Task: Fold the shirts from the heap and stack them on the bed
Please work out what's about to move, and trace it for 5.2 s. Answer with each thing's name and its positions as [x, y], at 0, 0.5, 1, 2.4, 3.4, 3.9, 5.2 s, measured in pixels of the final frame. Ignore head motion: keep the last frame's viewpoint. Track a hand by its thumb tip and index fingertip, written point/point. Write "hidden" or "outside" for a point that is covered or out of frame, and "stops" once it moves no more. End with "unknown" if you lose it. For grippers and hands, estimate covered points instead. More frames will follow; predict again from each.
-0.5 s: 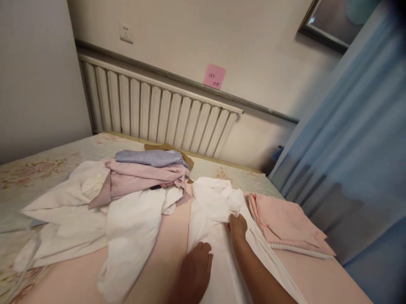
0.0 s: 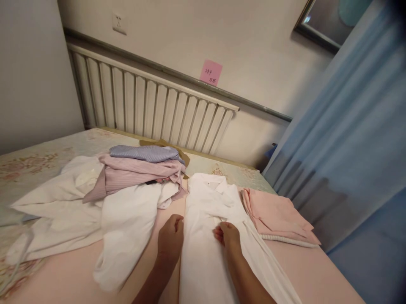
white shirt: [211, 232] [211, 233] [214, 237] [216, 235] [208, 221] [209, 221] [218, 232]
left hand: [180, 221]/[183, 222] [180, 223]/[184, 223] [182, 225]/[186, 227] [206, 254]/[205, 236] [209, 259]/[205, 237] [202, 256]/[205, 236] [199, 251]/[205, 234]
right hand: [220, 221]/[221, 223] [200, 222]/[204, 226] [204, 229]/[209, 235] [223, 240]/[223, 245] [186, 175]/[188, 174] [191, 177]/[190, 177] [236, 210]/[233, 209]

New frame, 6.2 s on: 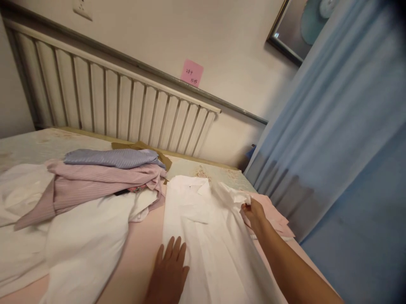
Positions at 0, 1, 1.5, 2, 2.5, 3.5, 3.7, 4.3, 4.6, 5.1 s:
white shirt: [206, 236] [199, 233] [198, 229] [195, 232] [199, 232] [205, 250] [205, 252] [202, 248] [200, 246] [194, 236]
left hand: [180, 263]/[186, 245] [179, 265]/[187, 245] [174, 269]/[185, 247] unknown

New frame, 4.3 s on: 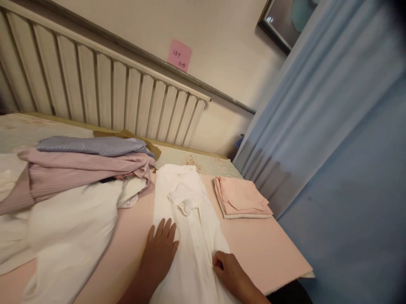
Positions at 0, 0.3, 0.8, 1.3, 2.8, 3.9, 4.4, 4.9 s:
white shirt: [190, 228] [188, 226] [183, 219] [182, 217] [180, 214] stops
right hand: [219, 267]/[216, 270] [215, 231]/[212, 232] [195, 209]/[192, 199] [188, 205]/[184, 201] [181, 193]/[182, 187] stops

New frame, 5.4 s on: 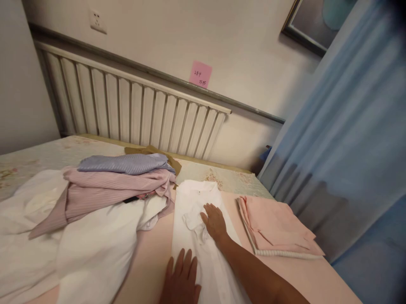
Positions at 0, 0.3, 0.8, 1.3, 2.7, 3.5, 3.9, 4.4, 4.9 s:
white shirt: [200, 241] [200, 241] [201, 242] [201, 242] [201, 242] [201, 241] [201, 243] [207, 251] [215, 268]
left hand: [190, 280]/[197, 258] [190, 281]/[197, 259] [189, 281]/[197, 259] [189, 281]/[197, 259] [191, 281]/[198, 259] [190, 281]/[198, 259] [191, 281]/[198, 258] [194, 281]/[198, 259] outside/[196, 276]
right hand: [204, 213]/[204, 207] [204, 213]/[204, 207] [204, 213]/[204, 207] [203, 213]/[204, 206] [204, 213]/[204, 207] [204, 213]/[204, 206] [203, 214]/[204, 206] [214, 253]/[214, 234] outside

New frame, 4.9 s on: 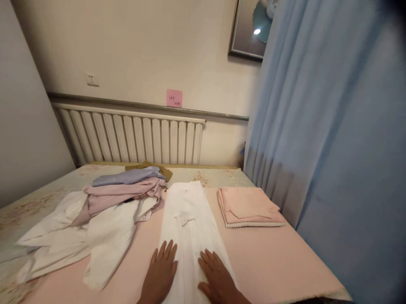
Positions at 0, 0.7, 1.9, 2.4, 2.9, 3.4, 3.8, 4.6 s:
left hand: [174, 261]/[177, 245] [172, 269]/[175, 252] stops

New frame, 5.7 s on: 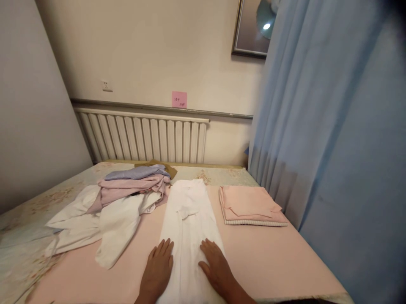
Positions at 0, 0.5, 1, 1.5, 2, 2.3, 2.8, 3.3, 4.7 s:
white shirt: [189, 235] [190, 234] [192, 239] [193, 242] [193, 242] [192, 242] [193, 243] [192, 243] [191, 241]
left hand: [170, 256]/[173, 242] [170, 256]/[173, 242] [172, 255]/[174, 242] [172, 255]/[175, 241] [171, 255]/[175, 242] [172, 254]/[174, 241] [172, 255]/[174, 243] [172, 256]/[174, 243] [186, 301]/[194, 286]
right hand: [203, 261]/[201, 245] [205, 263]/[204, 245] outside/[240, 297] outside outside outside outside unknown

